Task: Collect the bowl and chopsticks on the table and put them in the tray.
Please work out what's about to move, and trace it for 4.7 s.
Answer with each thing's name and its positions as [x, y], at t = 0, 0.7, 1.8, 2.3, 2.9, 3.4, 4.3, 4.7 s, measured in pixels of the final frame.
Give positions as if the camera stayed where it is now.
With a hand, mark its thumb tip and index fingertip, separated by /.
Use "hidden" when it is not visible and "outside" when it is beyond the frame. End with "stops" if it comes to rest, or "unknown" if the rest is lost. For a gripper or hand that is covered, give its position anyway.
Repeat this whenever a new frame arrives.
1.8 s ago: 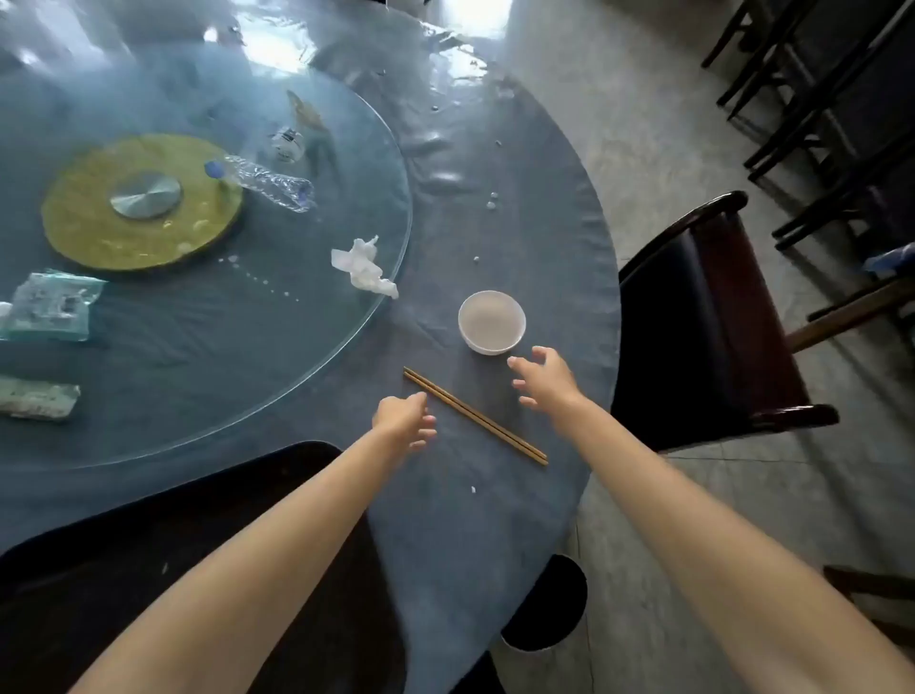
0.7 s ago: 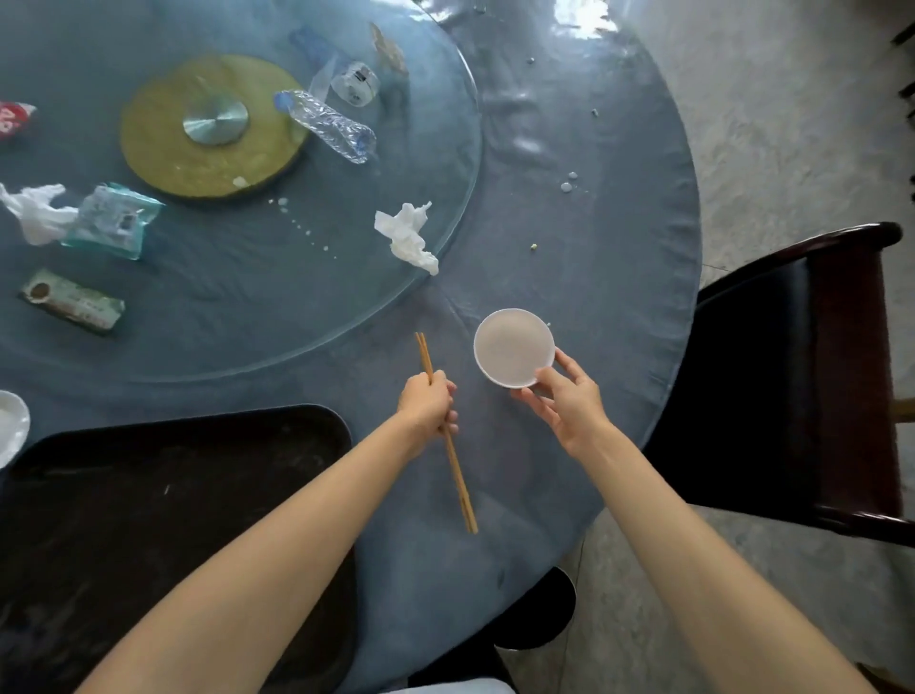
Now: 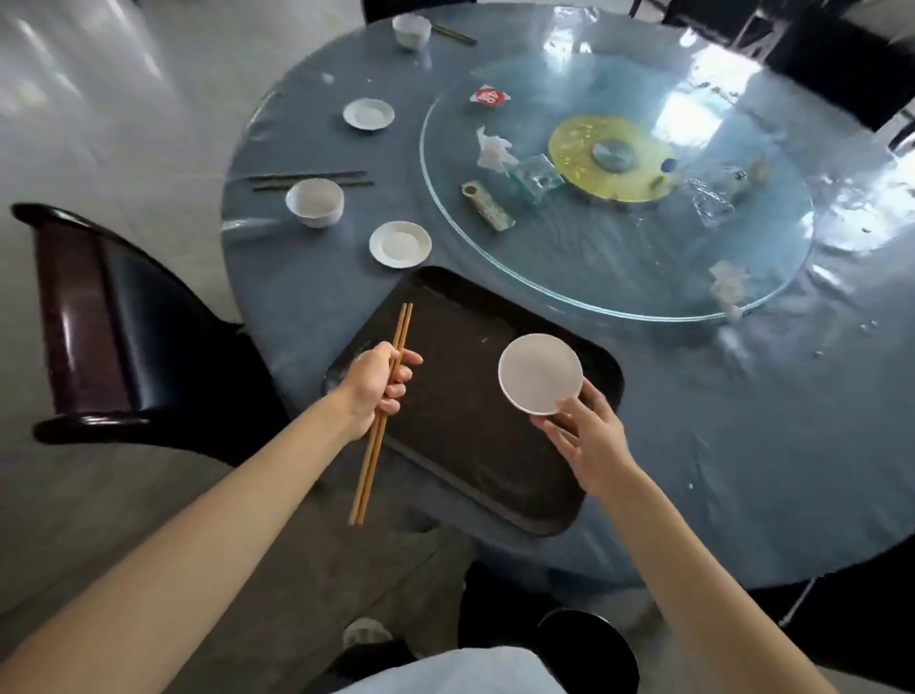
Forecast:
white bowl: [540, 373] [226, 327] [138, 161] [216, 124] [297, 162] [306, 181] [309, 185] [298, 125]
white bowl: [315, 202] [315, 202] [315, 202] [315, 202] [315, 202] [315, 202] [293, 205] [290, 145]
pair of wooden chopsticks: [382, 414] [33, 365] [19, 119] [174, 82] [285, 136] [300, 162] [300, 155] [283, 90]
pair of wooden chopsticks: [310, 179] [310, 179] [310, 179] [310, 179] [310, 179] [310, 179] [305, 162] [289, 97]
left hand: [394, 356]/[416, 363] [57, 306]/[82, 302] [58, 103]/[66, 98] [210, 76]/[214, 80] [303, 140]/[303, 142] [310, 182]/[321, 169] [317, 160]/[310, 166] [295, 95]/[296, 97]
right hand: [559, 398]/[573, 379] [239, 353]/[257, 327] [135, 183]/[166, 180] [213, 150]/[238, 159] [285, 194]/[302, 198] [294, 205]/[317, 218] [294, 209]/[319, 220] [285, 151]/[308, 157]

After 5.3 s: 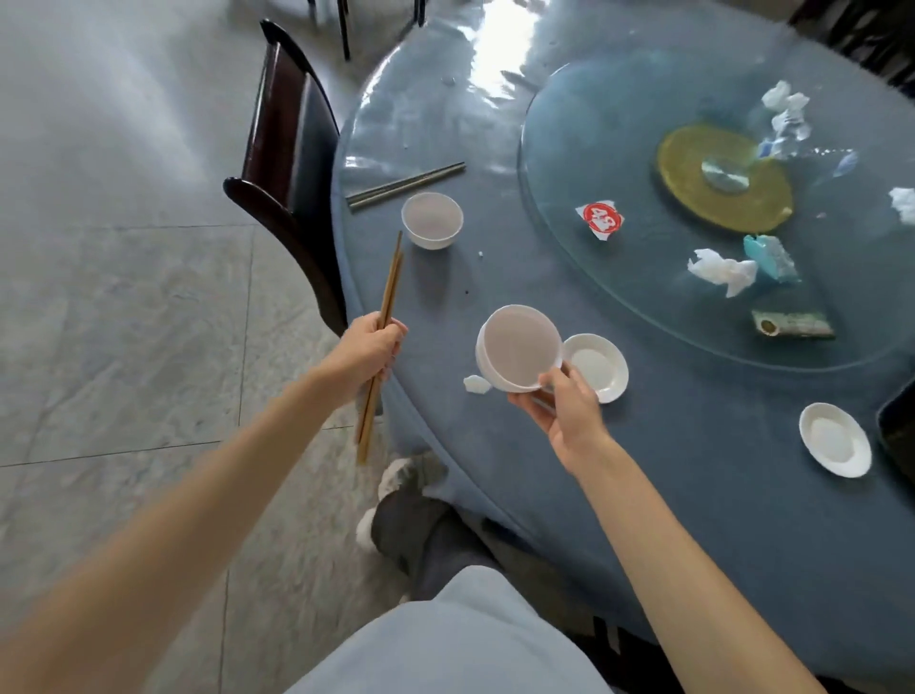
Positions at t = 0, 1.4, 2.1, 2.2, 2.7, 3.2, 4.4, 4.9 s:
white bowl: [520, 345] [430, 187] [435, 199] [438, 205] [486, 287] [659, 654] outside outside
pair of wooden chopsticks: [380, 349] [403, 167] [396, 179] [398, 174] [469, 218] [573, 508] outside outside
left hand: [394, 331]/[405, 334] [402, 185]/[400, 174] [406, 186]/[401, 182] [407, 182]/[401, 180] [484, 223]/[471, 219] [613, 513]/[592, 511] outside outside
right hand: [540, 381]/[537, 358] [443, 228]/[457, 209] [431, 238]/[456, 225] [433, 246]/[459, 232] [472, 326]/[505, 326] [617, 682]/[660, 676] outside outside

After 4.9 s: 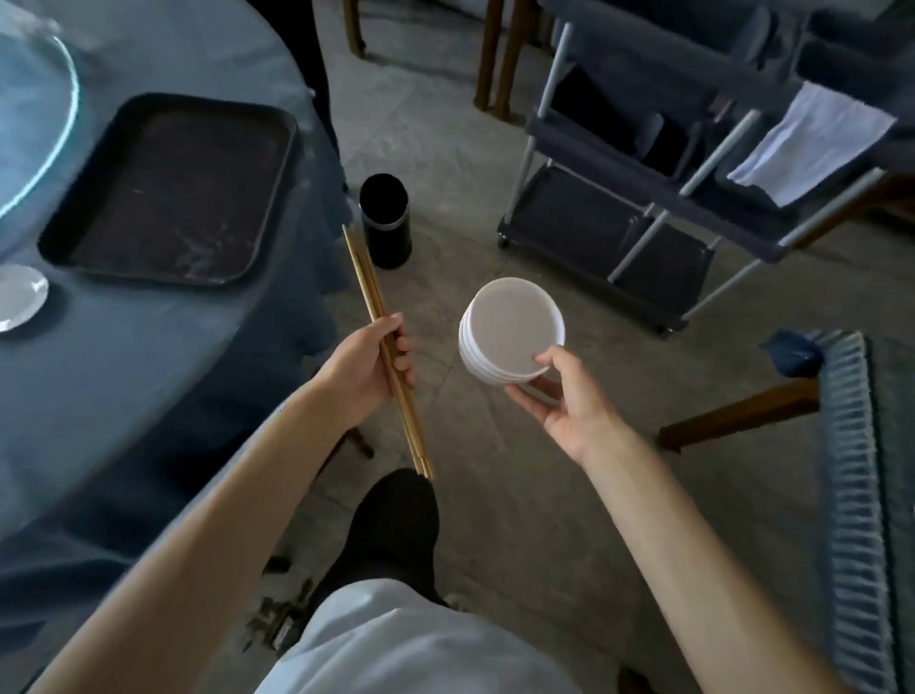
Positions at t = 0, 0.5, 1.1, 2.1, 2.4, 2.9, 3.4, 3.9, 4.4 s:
white bowl: [515, 328] [360, 160] [169, 162] [62, 210] stops
pair of wooden chopsticks: [389, 352] [286, 208] [162, 222] [64, 248] outside [8, 262] [8, 248] outside [162, 166]
left hand: [405, 322]/[403, 335] [282, 183]/[284, 186] [138, 216]/[146, 206] [46, 241]/[57, 235] outside/[20, 208] [66, 282]/[40, 288] [45, 259]/[30, 246] [52, 117]/[56, 116] [170, 164]/[185, 173]
right hand: [532, 361]/[532, 348] [388, 183]/[377, 169] [202, 154]/[181, 156] [73, 179]/[90, 177] outside outside outside/[14, 262] outside [107, 153]/[125, 160]

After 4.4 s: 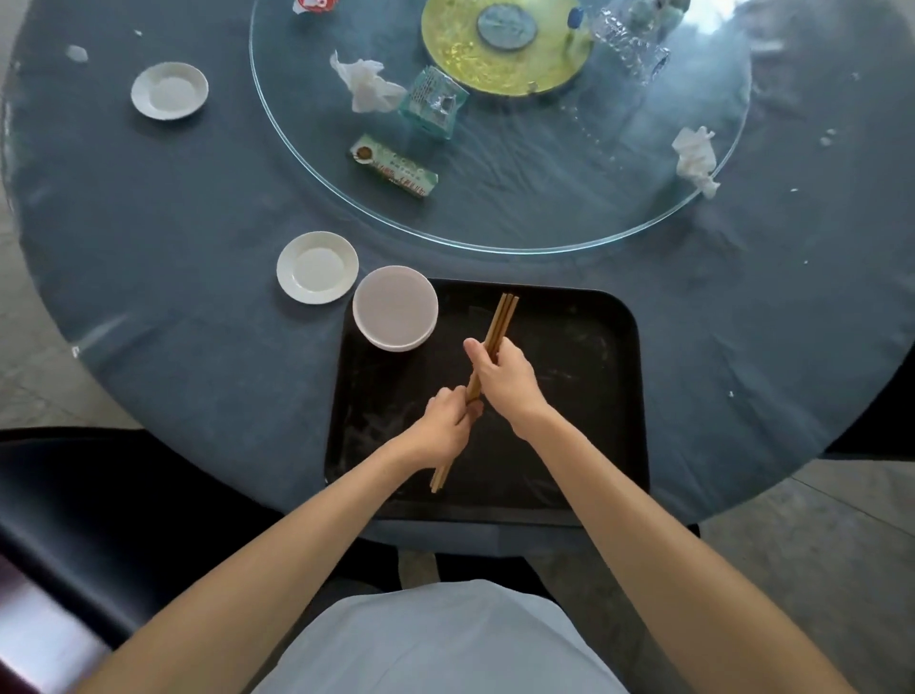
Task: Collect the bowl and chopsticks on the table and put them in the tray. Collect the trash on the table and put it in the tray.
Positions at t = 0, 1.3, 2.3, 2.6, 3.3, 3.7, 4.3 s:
pair of wooden chopsticks: [475, 392] [449, 405] [458, 404] stops
small white plate: [317, 268] [317, 268] [317, 268] [325, 272] [217, 131] [172, 78] [178, 94]
left hand: [481, 400]/[479, 413] [437, 418]/[427, 390] [159, 223]/[171, 233] [134, 157]/[139, 159] [125, 108]/[142, 112] [114, 97]/[139, 108] [141, 103]/[137, 102]
right hand: [468, 340]/[472, 353] [449, 397]/[469, 363] [327, 237]/[335, 230] [339, 251]/[346, 240] [242, 122]/[226, 111] [204, 81]/[176, 63] [202, 83]/[187, 73]

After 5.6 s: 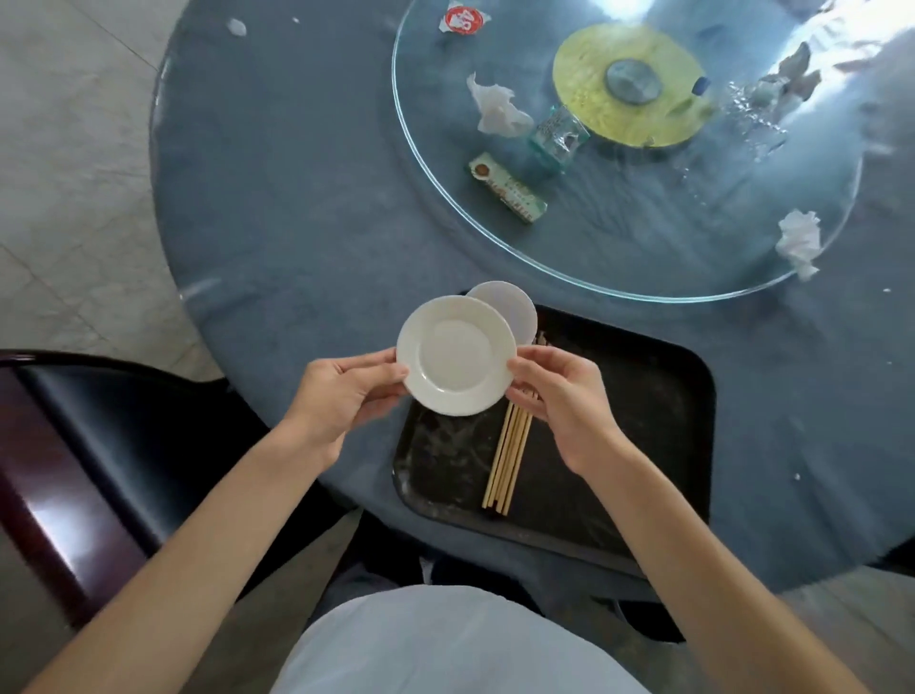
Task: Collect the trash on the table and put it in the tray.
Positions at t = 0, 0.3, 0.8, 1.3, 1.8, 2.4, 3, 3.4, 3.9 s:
small white plate: [456, 355] [460, 441] [457, 447] [458, 434] stops
small white plate: [456, 358] [460, 443] [457, 448] hidden hidden hidden hidden hidden hidden
crumpled white tissue: [497, 109] [497, 109] [497, 109] [497, 109] [497, 109] [498, 119] [534, 189] [619, 329] [590, 370]
teal plastic wrapper: [559, 136] [559, 136] [559, 136] [559, 136] [559, 136] [549, 141] [586, 241] [655, 369] [650, 399]
left hand: [404, 370]/[407, 355] [419, 457]/[418, 442] [417, 464]/[417, 462] [413, 282]/[408, 280] [487, 123]/[484, 80] [494, 135]/[505, 122] [512, 186]/[536, 172] [608, 323]/[626, 320] [609, 414]/[634, 363]
right hand: [509, 360]/[509, 354] [503, 444]/[503, 439] [500, 446]/[504, 438] [581, 326]/[583, 320] [561, 147]/[585, 120] [526, 155]/[544, 123] [558, 249]/[591, 199] [626, 377]/[698, 341] [638, 436]/[685, 373]

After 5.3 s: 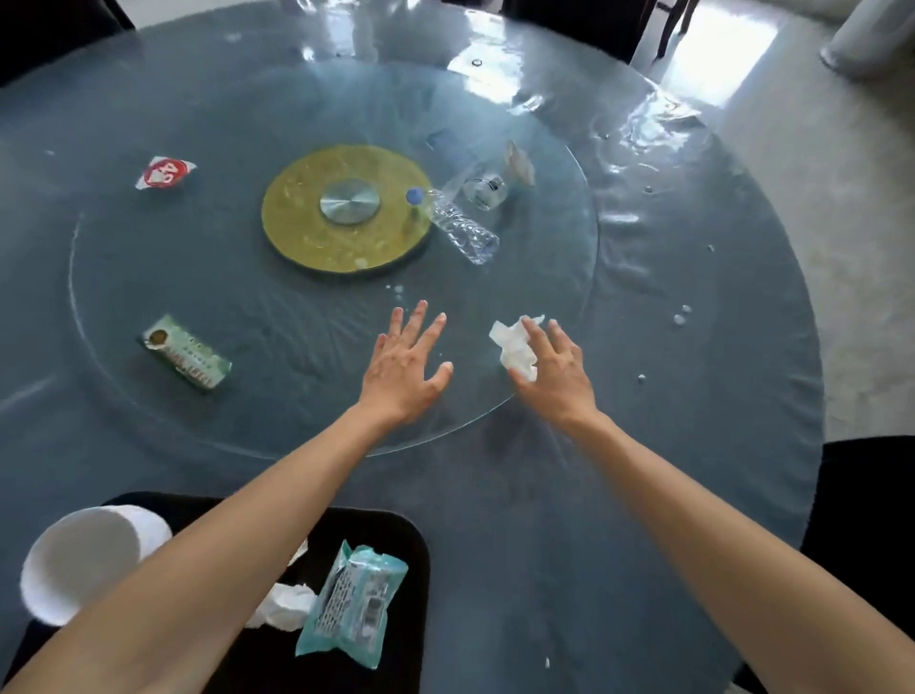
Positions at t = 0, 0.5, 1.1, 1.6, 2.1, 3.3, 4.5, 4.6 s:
crumpled white tissue: [516, 346] [526, 269] hidden hidden hidden outside outside outside
clear plastic bottle: [457, 225] [457, 225] [466, 226] [456, 245] [386, 365] outside outside outside
crumpled beige tissue: [519, 165] [519, 165] [510, 157] [507, 188] [511, 277] outside outside outside
printed plastic bottle label: [485, 189] [485, 189] [483, 192] [501, 205] [508, 305] outside hidden hidden
left hand: [447, 364]/[438, 313] [465, 259]/[456, 217] [469, 195]/[449, 171] [444, 203]/[444, 212] [371, 313]/[369, 324] outside/[280, 691] outside outside
right hand: [512, 366]/[526, 318] [529, 279]/[517, 253] [470, 192]/[491, 159] [504, 215]/[511, 211] [505, 315]/[516, 324] outside/[331, 683] outside outside

